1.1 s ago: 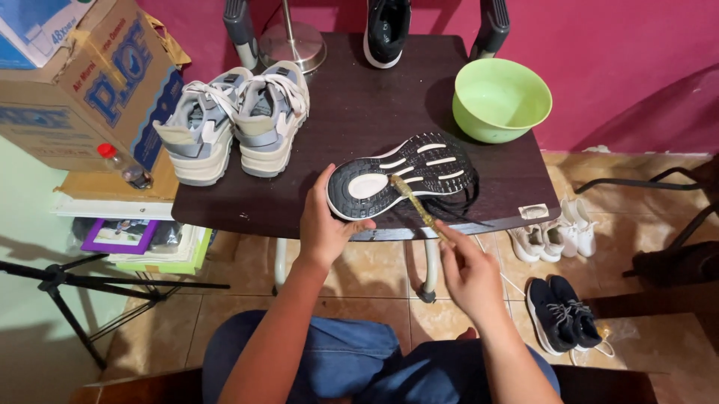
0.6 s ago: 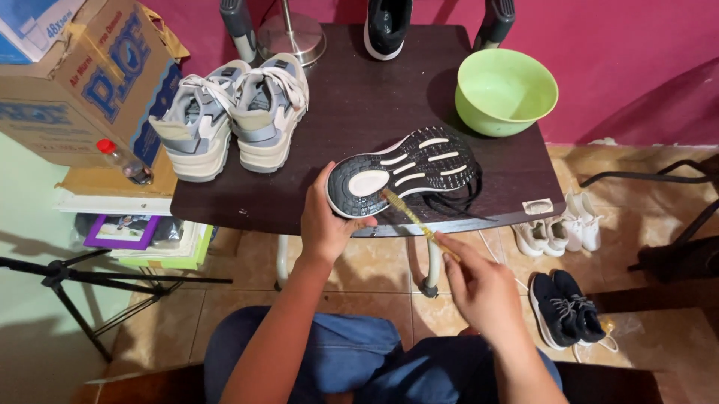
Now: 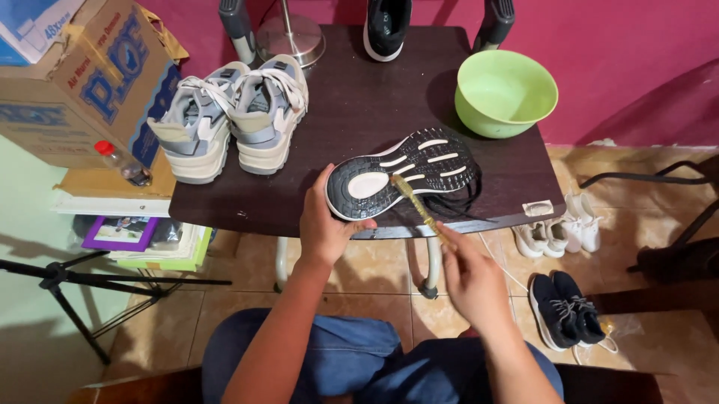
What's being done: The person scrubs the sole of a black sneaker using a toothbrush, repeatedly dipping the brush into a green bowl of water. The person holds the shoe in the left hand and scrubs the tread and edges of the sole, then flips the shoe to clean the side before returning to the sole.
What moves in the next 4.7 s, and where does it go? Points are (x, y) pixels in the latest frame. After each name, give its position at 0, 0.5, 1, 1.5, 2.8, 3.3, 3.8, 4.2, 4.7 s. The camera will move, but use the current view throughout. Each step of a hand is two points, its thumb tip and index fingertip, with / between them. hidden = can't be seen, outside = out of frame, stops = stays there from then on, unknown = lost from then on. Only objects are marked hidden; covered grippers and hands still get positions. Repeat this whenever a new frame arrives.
yellow toothbrush: (421, 209) (394, 225) (445, 201) (389, 195) (389, 192) (374, 203) (356, 204) (370, 199) (401, 186)
right hand: (444, 259)/(430, 234) (433, 261)/(422, 242) (454, 245)/(448, 218) (417, 230)/(406, 203) (418, 232)/(404, 204) (412, 235)/(400, 211) (396, 238)/(382, 213) (403, 234)/(390, 211) (420, 226)/(408, 199)

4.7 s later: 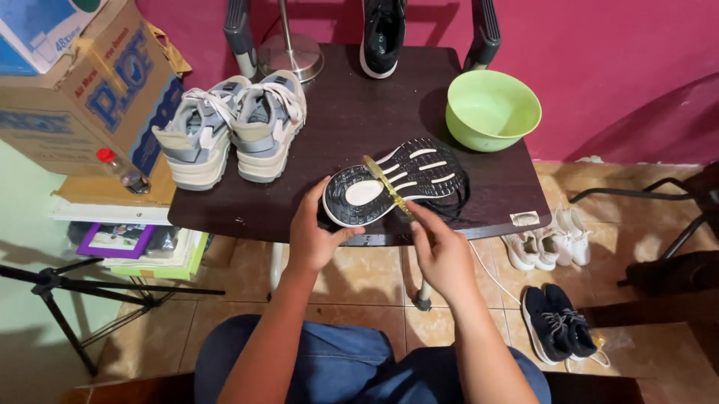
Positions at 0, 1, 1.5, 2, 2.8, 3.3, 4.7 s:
yellow toothbrush: (393, 193) (405, 205) (401, 212) (398, 212) (399, 204) (401, 199) (405, 196)
left hand: (365, 230)/(325, 176) (365, 227)/(327, 175) (364, 229)/(327, 174) (354, 214)/(323, 176) (348, 219)/(319, 177) (349, 217)/(318, 176) (345, 213)/(318, 174)
right hand: (412, 232)/(400, 206) (420, 239)/(415, 225) (416, 242)/(413, 230) (413, 243)/(409, 233) (415, 240)/(408, 229) stops

